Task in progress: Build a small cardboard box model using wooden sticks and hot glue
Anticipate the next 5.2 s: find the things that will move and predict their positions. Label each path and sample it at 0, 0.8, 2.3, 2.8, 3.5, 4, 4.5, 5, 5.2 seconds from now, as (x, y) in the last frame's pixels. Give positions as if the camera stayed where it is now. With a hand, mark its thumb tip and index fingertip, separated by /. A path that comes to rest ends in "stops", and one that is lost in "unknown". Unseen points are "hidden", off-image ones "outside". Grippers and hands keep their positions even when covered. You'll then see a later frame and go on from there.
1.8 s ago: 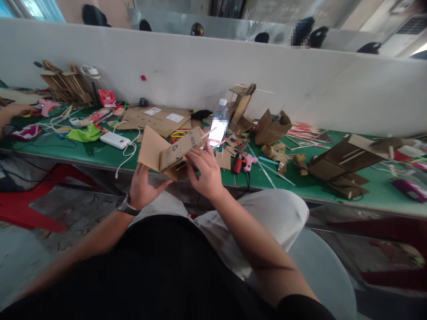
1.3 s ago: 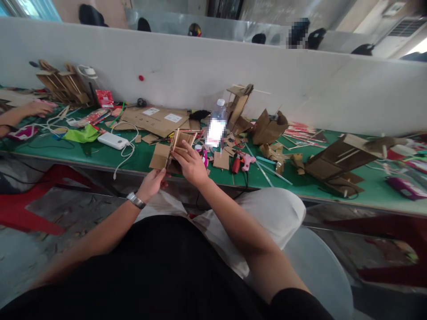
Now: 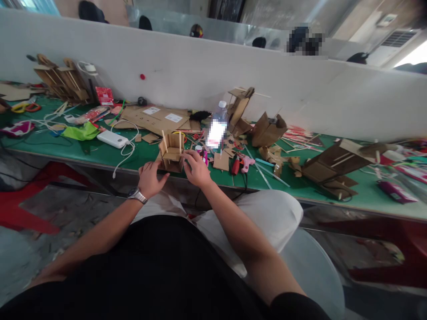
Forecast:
left hand: (167, 173)/(162, 164) (173, 176)/(173, 163) (171, 179)/(173, 161) stops
right hand: (185, 163)/(178, 155) (182, 165)/(178, 154) (182, 166)/(178, 153) (178, 170)/(176, 162) (179, 177)/(179, 164) (178, 177)/(179, 165) (178, 177)/(179, 168) (176, 180)/(179, 173) (176, 180)/(179, 173)

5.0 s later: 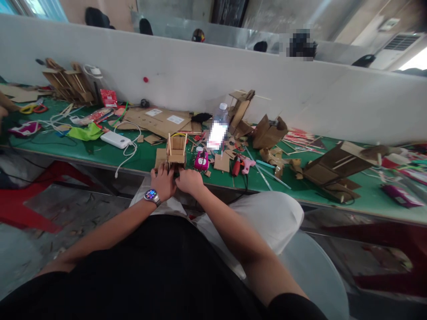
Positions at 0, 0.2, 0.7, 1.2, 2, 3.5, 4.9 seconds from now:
small cardboard box model with wooden sticks: (176, 152) (176, 152) (176, 152) (176, 153) (178, 154) (183, 154) (182, 160)
flat rectangular cardboard piece: (222, 163) (222, 163) (222, 163) (222, 163) (222, 163) (222, 160) (209, 143)
left hand: (174, 182)/(173, 164) (174, 182)/(173, 164) (174, 182)/(173, 164) (171, 184)/(176, 171) (169, 151)/(171, 131) (180, 167)/(173, 144) (179, 151)/(180, 141)
right hand: (176, 180)/(180, 174) (176, 180)/(180, 174) (176, 180)/(179, 173) (188, 155)/(185, 143) (189, 152)/(186, 129) (210, 160)/(214, 155) (218, 139)/(206, 138)

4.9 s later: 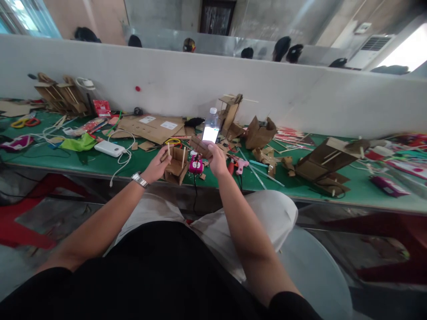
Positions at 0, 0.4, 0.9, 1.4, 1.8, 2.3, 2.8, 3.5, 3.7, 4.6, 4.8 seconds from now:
small cardboard box model with wooden sticks: (176, 164) (176, 163) (174, 162) (171, 164) (167, 167) (170, 170) (172, 170) (169, 169) (171, 170) stops
flat rectangular cardboard piece: (202, 147) (197, 147) (183, 139) (188, 143) (186, 148) (183, 153) (184, 152) (184, 153) (188, 151) (226, 146) (225, 148)
left hand: (172, 156)/(173, 146) (171, 153)/(172, 145) (167, 155)/(164, 143) (170, 162)/(163, 146) (177, 159)/(162, 148) (172, 157)/(168, 153) (172, 157)/(171, 154) (175, 158)/(169, 137) (177, 157)/(173, 140) (178, 154)/(179, 156) (177, 152)/(178, 155)
right hand: (210, 142)/(199, 142) (204, 141)/(199, 141) (188, 145)/(185, 143) (190, 151)/(193, 148) (186, 156)/(190, 152) (184, 160)/(185, 156) (185, 159)/(187, 155) (186, 160)/(186, 156) (190, 158)/(190, 154) (226, 152)/(226, 148) (224, 155)/(223, 152)

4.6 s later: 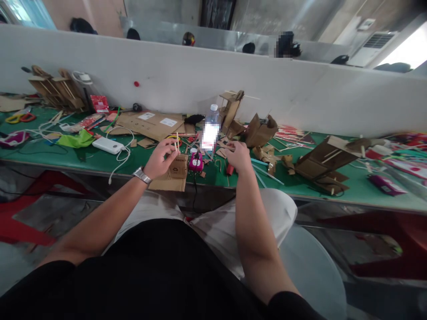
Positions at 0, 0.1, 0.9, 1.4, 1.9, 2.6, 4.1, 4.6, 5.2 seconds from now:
flat rectangular cardboard piece: (226, 144) (226, 146) (227, 145) (227, 145) (227, 145) (227, 145) (227, 145) (227, 145) (208, 110)
left hand: (178, 151)/(179, 154) (176, 150)/(178, 152) (175, 149)/(175, 156) (175, 160)/(173, 158) (171, 156)/(177, 154) (172, 145)/(174, 140) unknown
right hand: (226, 149)/(226, 146) (224, 153)/(224, 150) (220, 152)/(218, 152) (219, 153)/(217, 154) (219, 154)/(216, 154) (214, 157)/(217, 153) (213, 158)/(216, 155) (218, 154)/(214, 153) (214, 120)/(207, 106)

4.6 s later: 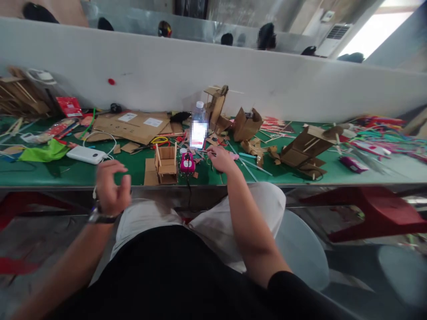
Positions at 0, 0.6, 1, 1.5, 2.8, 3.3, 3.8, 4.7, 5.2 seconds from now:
small cardboard box model with wooden sticks: (166, 165) (166, 165) (166, 165) (166, 165) (164, 167) (164, 162) (160, 161) (166, 156) (166, 160)
flat rectangular cardboard piece: (213, 147) (195, 112) (170, 100) (167, 117) (166, 144) (173, 137) (173, 145) (183, 131) (198, 139)
left hand: (134, 172)/(130, 165) (142, 171)/(142, 169) (142, 170)/(142, 170) (142, 169)/(143, 169) (166, 157)/(168, 146) (168, 162)/(161, 148) (157, 155)/(156, 147) (166, 158)/(160, 142) (166, 171)/(158, 144)
right hand: (208, 153)/(205, 152) (202, 121)/(193, 106) (179, 111)/(166, 99) (173, 124)/(161, 117) (174, 157)/(164, 147) (181, 146)/(175, 138) (175, 156)/(176, 146) (188, 136)/(186, 133) (199, 140)/(191, 134)

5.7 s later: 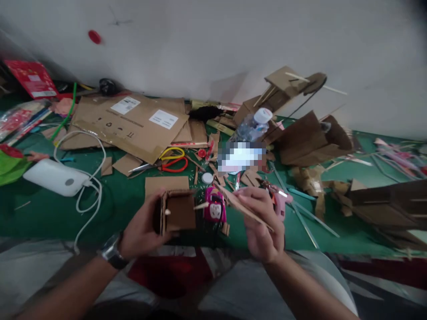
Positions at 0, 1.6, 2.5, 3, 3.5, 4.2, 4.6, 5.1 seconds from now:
small cardboard box model with wooden sticks: (177, 211) (180, 216) (174, 222) (180, 221) (178, 210) (179, 210) stops
flat rectangular cardboard piece: (244, 208) (221, 232) (211, 226) (220, 202) (226, 188) (246, 187) (247, 193) (236, 200)
left hand: (177, 230)/(166, 188) (194, 248)/(193, 192) (184, 259)/(192, 201) (188, 268)/(193, 202) (182, 227)/(180, 195) (185, 232)/(179, 182) (186, 237)/(178, 183) (182, 243)/(187, 192)
right hand: (256, 227)/(235, 197) (231, 232)/(222, 235) (232, 243)/(220, 222) unknown

